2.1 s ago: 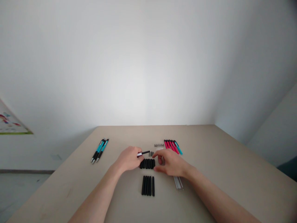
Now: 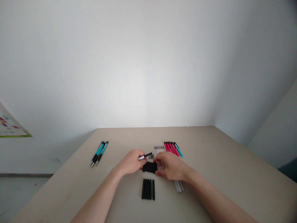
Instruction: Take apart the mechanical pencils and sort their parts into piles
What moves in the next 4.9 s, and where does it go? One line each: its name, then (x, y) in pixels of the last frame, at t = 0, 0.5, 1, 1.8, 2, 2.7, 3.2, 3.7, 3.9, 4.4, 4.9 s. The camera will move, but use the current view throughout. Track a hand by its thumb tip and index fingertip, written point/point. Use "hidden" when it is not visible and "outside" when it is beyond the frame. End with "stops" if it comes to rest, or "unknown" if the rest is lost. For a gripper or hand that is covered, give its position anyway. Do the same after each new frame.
left hand: (146, 160)/(144, 165) (146, 160)/(144, 165) (146, 159)/(145, 164) (151, 158)/(149, 162) (151, 158)/(146, 166) (150, 155)/(151, 158) (151, 156)/(151, 160) (150, 155)/(151, 158) stops
right hand: (159, 173)/(155, 165) (158, 173)/(154, 165) (158, 174)/(153, 164) (156, 154)/(158, 163) (156, 154)/(158, 163) (156, 152)/(160, 163) (156, 153)/(159, 160) stops

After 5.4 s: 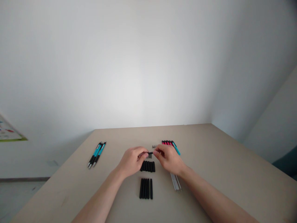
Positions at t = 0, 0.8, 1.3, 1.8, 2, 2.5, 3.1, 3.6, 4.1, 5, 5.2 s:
black barrel tube: (151, 153) (151, 152) (151, 152) (152, 150) (152, 150) (152, 150) (152, 149) (155, 147) (150, 151) (149, 150) (148, 149)
left hand: (147, 154)/(149, 156) (147, 154)/(148, 156) (147, 153)/(148, 155) (147, 153)/(148, 155) (146, 152)/(148, 155) (146, 152)/(148, 154) (147, 152)/(149, 156) (147, 152)/(145, 158) (148, 152)/(146, 161) (145, 152)/(143, 160) (144, 150)/(142, 158)
right hand: (155, 152)/(156, 157) (156, 154)/(155, 155) (156, 152)/(156, 155) (157, 151)/(157, 153) (157, 150)/(157, 152) (157, 150)/(155, 150) (157, 147)/(156, 149) (160, 144)/(158, 148) (154, 150)/(152, 152) (159, 146)/(157, 149) (158, 147)/(155, 149)

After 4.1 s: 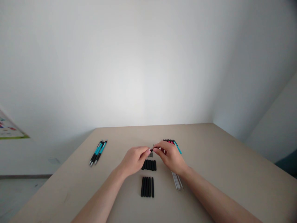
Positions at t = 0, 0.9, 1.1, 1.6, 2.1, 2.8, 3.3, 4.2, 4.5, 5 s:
small metal spring: hidden hidden (156, 147) (155, 149) (156, 155) (156, 154) (154, 155) stops
right hand: (155, 149)/(153, 151) (160, 144)/(159, 148) (159, 146)/(157, 148) (158, 148)/(156, 149) (159, 153)/(157, 154) (160, 154)/(159, 155) (158, 156)/(156, 157) (156, 154)/(154, 152) (154, 153)/(151, 151) (156, 148)/(154, 150)

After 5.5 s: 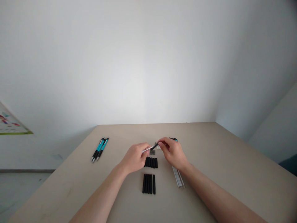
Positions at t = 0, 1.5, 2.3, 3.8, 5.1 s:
black barrel tube: (155, 146) (157, 172) (162, 188) (156, 186) (156, 184)
white ink refill: (148, 149) (146, 144) stops
left hand: (149, 151)/(150, 155) (148, 147)/(144, 154) stops
right hand: (160, 143)/(158, 145) (162, 164)/(161, 168) (166, 183)/(163, 179) (160, 185)/(159, 177) (158, 198)/(154, 174)

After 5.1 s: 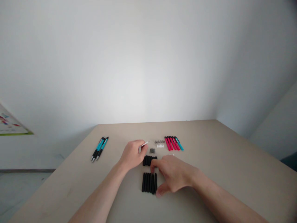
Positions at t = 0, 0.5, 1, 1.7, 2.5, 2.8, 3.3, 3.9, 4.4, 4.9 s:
right hand: (158, 197)/(154, 172) (160, 199)/(157, 172) (158, 199)/(156, 173) (158, 200)/(155, 173) (154, 204)/(143, 177) (147, 207)/(144, 181) (150, 209)/(141, 185) (152, 209)/(146, 188) (168, 185)/(150, 180) (165, 189)/(146, 184)

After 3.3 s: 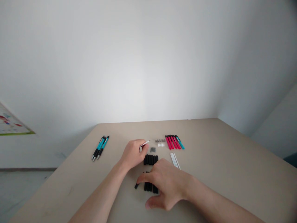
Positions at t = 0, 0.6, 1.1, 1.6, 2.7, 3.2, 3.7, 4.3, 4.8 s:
pen body with silver clip: (141, 147) (141, 147) (140, 149) (141, 149) (141, 149) (142, 151) (144, 157) (142, 152) (135, 146)
white ink refill: (146, 143) (146, 143) (145, 144) (145, 144) (146, 145) (146, 146) (150, 154) (151, 147) (150, 145)
black barrel tube: (137, 185) (143, 186) stops
left hand: (147, 145)/(142, 152) (147, 145)/(142, 152) (146, 147)/(142, 154) (147, 146)/(143, 154) (147, 146)/(142, 153) (148, 148)/(143, 155) (152, 158)/(150, 162) (150, 150)/(146, 157) (141, 141)/(143, 149)
right hand: (149, 210)/(140, 186) (150, 209)/(145, 188) (167, 185)/(149, 181) (164, 190)/(145, 184) (161, 188)/(151, 187) (158, 163)/(151, 164) (155, 155)/(154, 154) (158, 145)/(159, 148) (158, 147)/(160, 152)

